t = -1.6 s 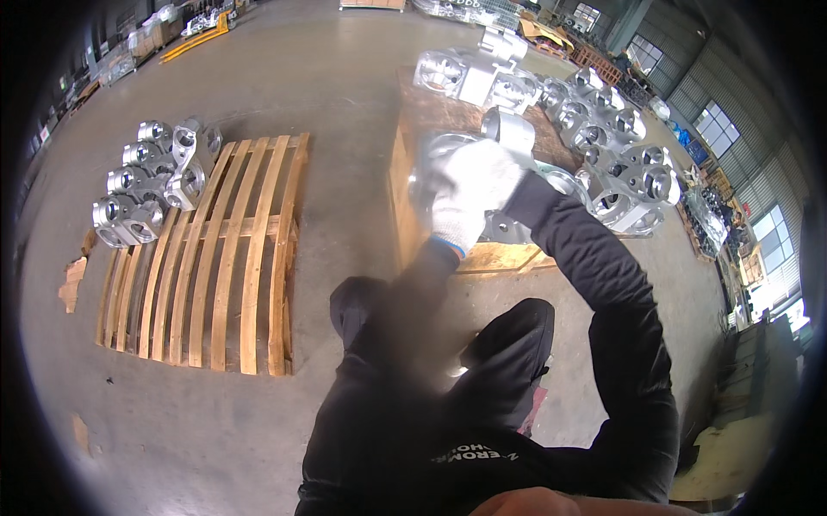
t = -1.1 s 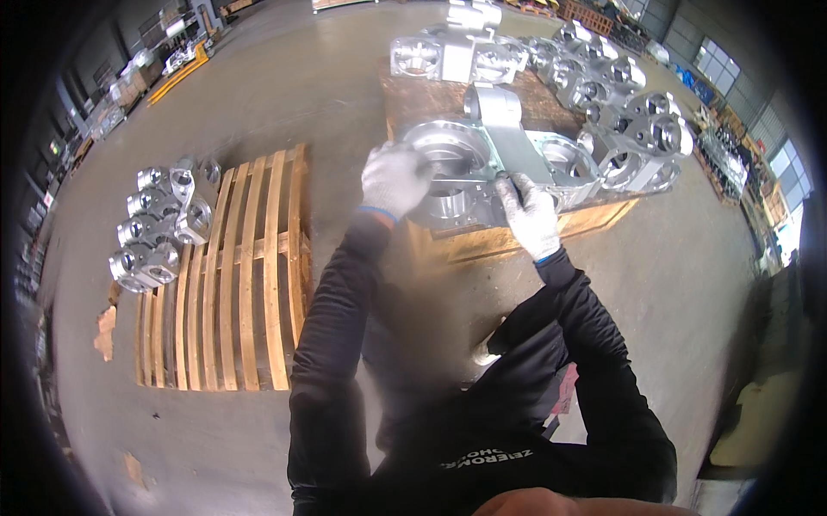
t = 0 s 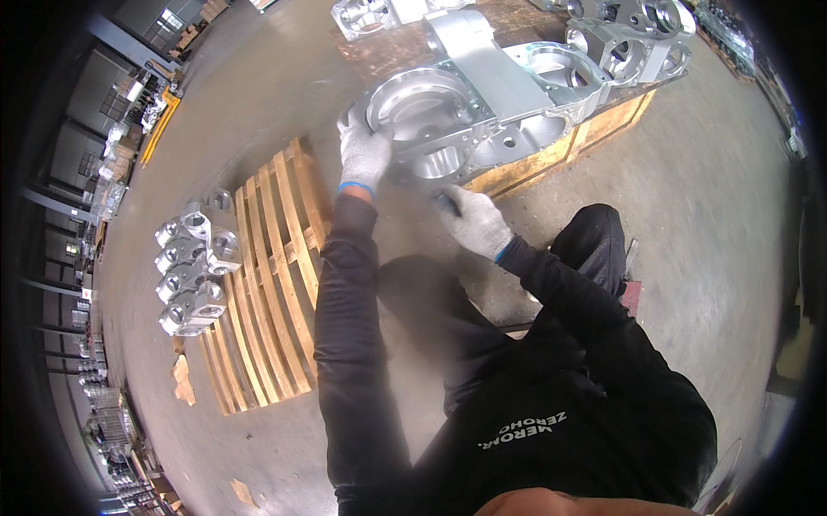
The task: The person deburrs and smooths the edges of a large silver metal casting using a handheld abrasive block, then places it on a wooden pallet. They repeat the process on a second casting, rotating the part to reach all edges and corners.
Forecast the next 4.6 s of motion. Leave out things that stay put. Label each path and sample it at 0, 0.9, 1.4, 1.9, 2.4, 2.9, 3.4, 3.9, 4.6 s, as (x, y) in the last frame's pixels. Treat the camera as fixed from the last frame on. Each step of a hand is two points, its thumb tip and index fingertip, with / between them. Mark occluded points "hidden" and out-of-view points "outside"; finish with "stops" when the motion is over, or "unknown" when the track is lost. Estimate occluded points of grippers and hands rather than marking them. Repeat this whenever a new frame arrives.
large silver metal casting: (481, 106) (484, 96) (450, 89) (461, 69) (465, 94) (479, 94) (489, 85) (491, 78) (491, 92)
small blue-handled deburring tool: (447, 204) (588, 41) (574, 40) (559, 38) (592, 119) (568, 143) (555, 136) (519, 107) (558, 135)
left hand: (387, 125)/(362, 98) (381, 124)/(390, 128) (388, 170)/(392, 168) (375, 134)/(361, 127) (329, 139)/(345, 127) (347, 114)/(317, 103) outside outside outside
right hand: (438, 206)/(437, 194) (590, 41)/(582, 48) (509, 4)/(524, 12) (548, 30)/(554, 37) (584, 108)/(591, 95) (564, 140)/(574, 133) (552, 135)/(557, 136) (521, 105)/(524, 114) (554, 126)/(553, 132)

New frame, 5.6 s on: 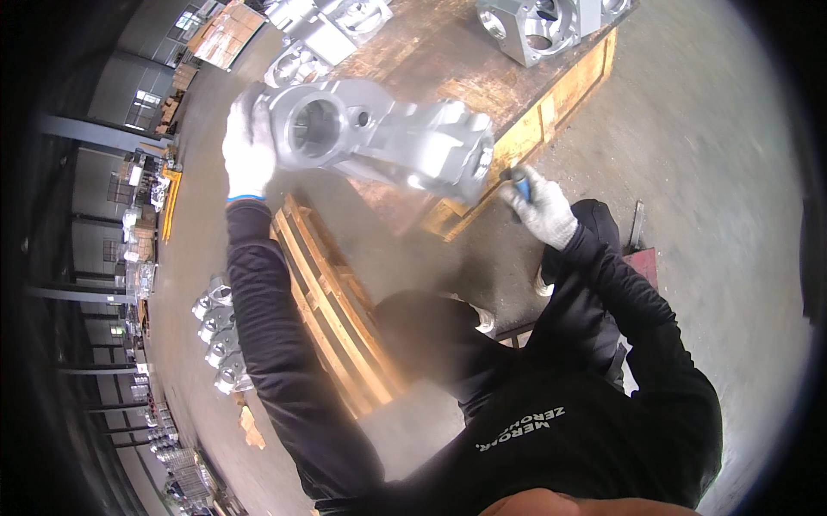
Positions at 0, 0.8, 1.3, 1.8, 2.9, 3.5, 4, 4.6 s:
large silver metal casting: (381, 139) (379, 144) (379, 144) (372, 141) (380, 141) (384, 144) (383, 159) (383, 122)
small blue-handled deburring tool: (521, 186) (484, 207) (509, 162) (409, 141) (348, 96) (464, 89) (491, 168) (452, 228)
left hand: (263, 100)/(262, 85) (261, 88)/(265, 84) (260, 86)/(268, 84) (270, 85)/(283, 80) (274, 79)/(283, 72) (267, 85)/(250, 99) (286, 80)/(281, 83) (304, 104)/(280, 99)
right hand: (504, 185)/(509, 173) (477, 207)/(484, 206) (494, 168)/(493, 158) (413, 150)/(404, 123) (337, 110)/(342, 97) (445, 100)/(455, 89) (473, 170)/(479, 164) (446, 237)/(443, 213)

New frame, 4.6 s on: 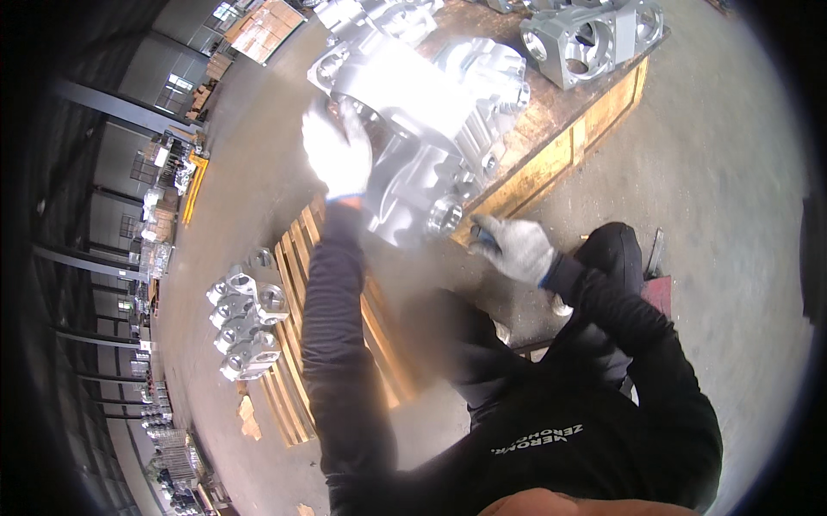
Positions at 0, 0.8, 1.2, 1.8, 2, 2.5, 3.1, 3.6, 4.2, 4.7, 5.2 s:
large silver metal casting: (426, 129) (427, 132) (429, 132) (454, 135) (452, 138) (453, 138) (457, 133) (456, 135) (458, 129) (459, 127) (465, 116)
small blue-handled deburring tool: (483, 237) (458, 244) (480, 227) (520, 186) (521, 185) (508, 177) (535, 192) (576, 142) (580, 107) (580, 129) (577, 114)
left hand: (356, 102)/(332, 94) (387, 147)/(378, 158) (385, 147)/(378, 158) (391, 145)/(386, 150) (389, 146)/(385, 152) (389, 144)/(384, 150) (386, 148)/(383, 149) (383, 150)/(380, 149) (383, 148)/(383, 151) (358, 120)/(339, 113) (411, 56)/(370, 22)
right hand: (477, 246)/(476, 222) (452, 248)/(461, 242) (474, 229)/(477, 217) (525, 191)/(520, 174) (516, 190)/(519, 176) (501, 183)/(510, 178) (525, 194)/(530, 180) (571, 138)/(573, 129) (565, 122)/(569, 118) (563, 132)/(569, 117) (564, 114)/(560, 116)

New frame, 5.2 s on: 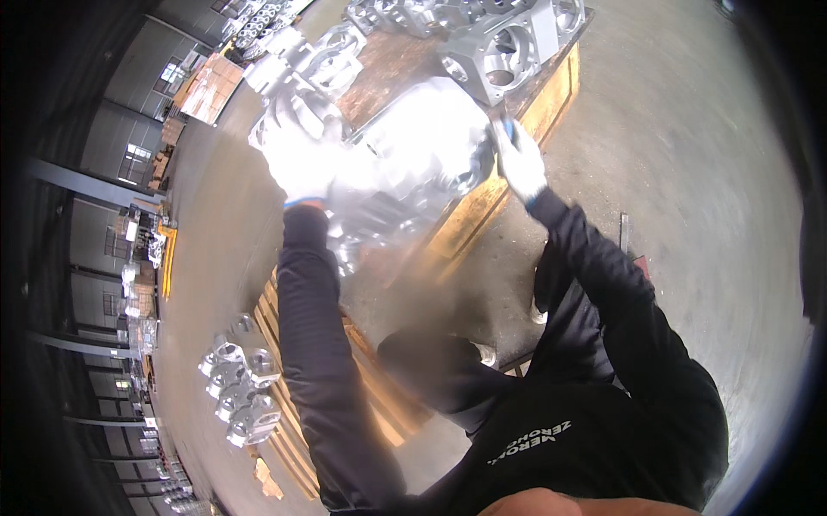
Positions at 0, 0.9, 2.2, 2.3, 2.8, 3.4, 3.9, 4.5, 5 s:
large silver metal casting: (394, 161) (377, 192) (373, 194) (374, 194) (380, 194) (378, 195) (373, 189) (385, 182) (397, 186)
small blue-handled deburring tool: (507, 129) (476, 252) (491, 193) (486, 185) hidden hidden hidden hidden hidden
left hand: (328, 115)/(283, 90) (309, 102)/(286, 90) (298, 108)/(278, 100) (297, 110)/(279, 101) (293, 110)/(276, 102) (293, 110)/(276, 103) (291, 108)/(284, 102) (315, 121)/(283, 99) (298, 102)/(284, 91)
right hand: (493, 133)/(491, 135) (474, 261)/(474, 243) (493, 196)/(477, 175) (485, 191)/(467, 169) (472, 192)/(451, 178) (501, 222)/(484, 215) (395, 144)/(394, 123) (369, 154)/(376, 138) (323, 173)/(330, 160)

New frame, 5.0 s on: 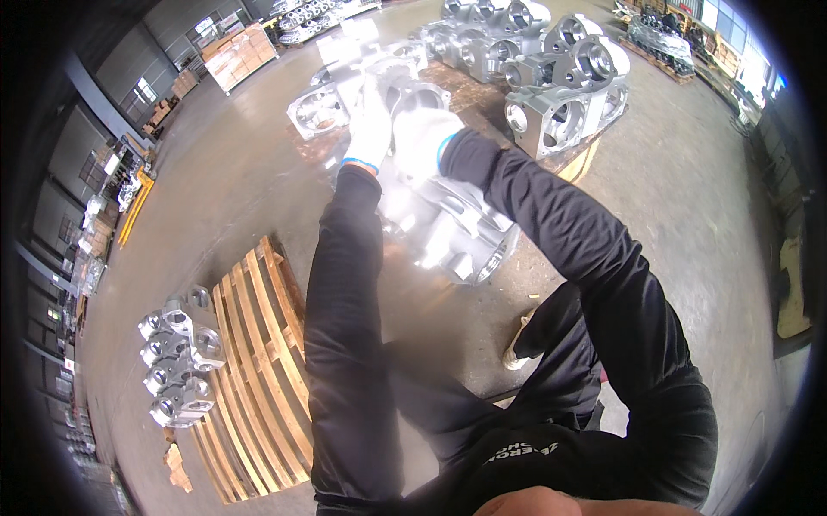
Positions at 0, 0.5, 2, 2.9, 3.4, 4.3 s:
small blue-handled deburring tool: hidden hidden (468, 187) (471, 200) (500, 236) hidden
left hand: (384, 87)/(368, 72) (353, 80)/(366, 77) (385, 94)/(380, 79) (387, 93)/(379, 78) (441, 134)/(431, 97) (476, 193)/(453, 205)
right hand: (399, 157)/(406, 149) (435, 92)/(447, 93) (461, 190)/(457, 178) (472, 208)/(459, 182) (507, 241)/(497, 221) (492, 277)/(482, 267)

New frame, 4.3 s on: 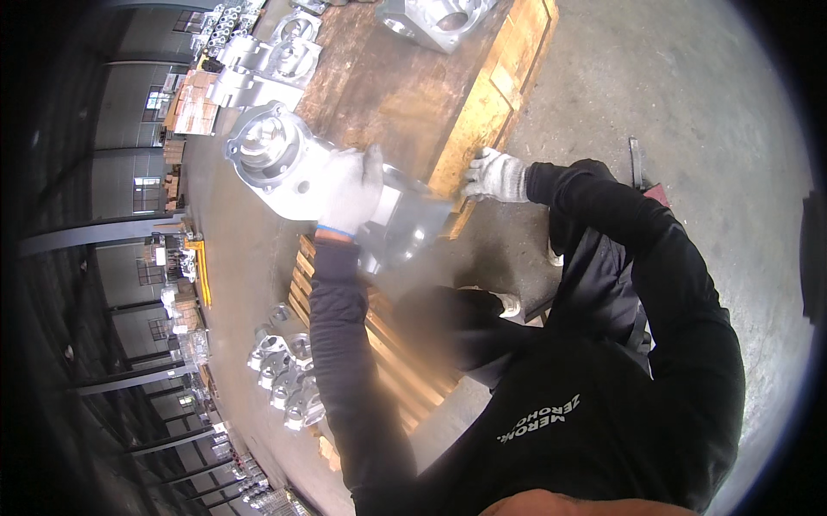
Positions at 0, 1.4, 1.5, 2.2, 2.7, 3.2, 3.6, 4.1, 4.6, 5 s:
large silver metal casting: (342, 191) (347, 199) (348, 198) (349, 205) (349, 209) (356, 173) (366, 121) stops
small blue-handled deburring tool: hidden hidden hidden (466, 251) (484, 272) (499, 193) (494, 126) (490, 136) (486, 146) (483, 155)
left hand: (375, 151)/(367, 172) (396, 227)/(401, 226) (396, 226)/(401, 225) (406, 213)/(394, 224) (401, 205)/(395, 210) (399, 128)/(389, 148) (391, 44)/(377, 70) (389, 45)/(373, 72) (392, 41)/(377, 71) (392, 41)/(382, 65)
right hand: (475, 196)/(459, 191) (435, 217)/(433, 208) (437, 217)/(435, 208) (460, 253)/(459, 244) (474, 276)/(473, 263) (475, 191)/(478, 194) (486, 131)/(488, 121) (477, 125)/(477, 116) (480, 135)/(479, 124) (481, 158)/(481, 149)

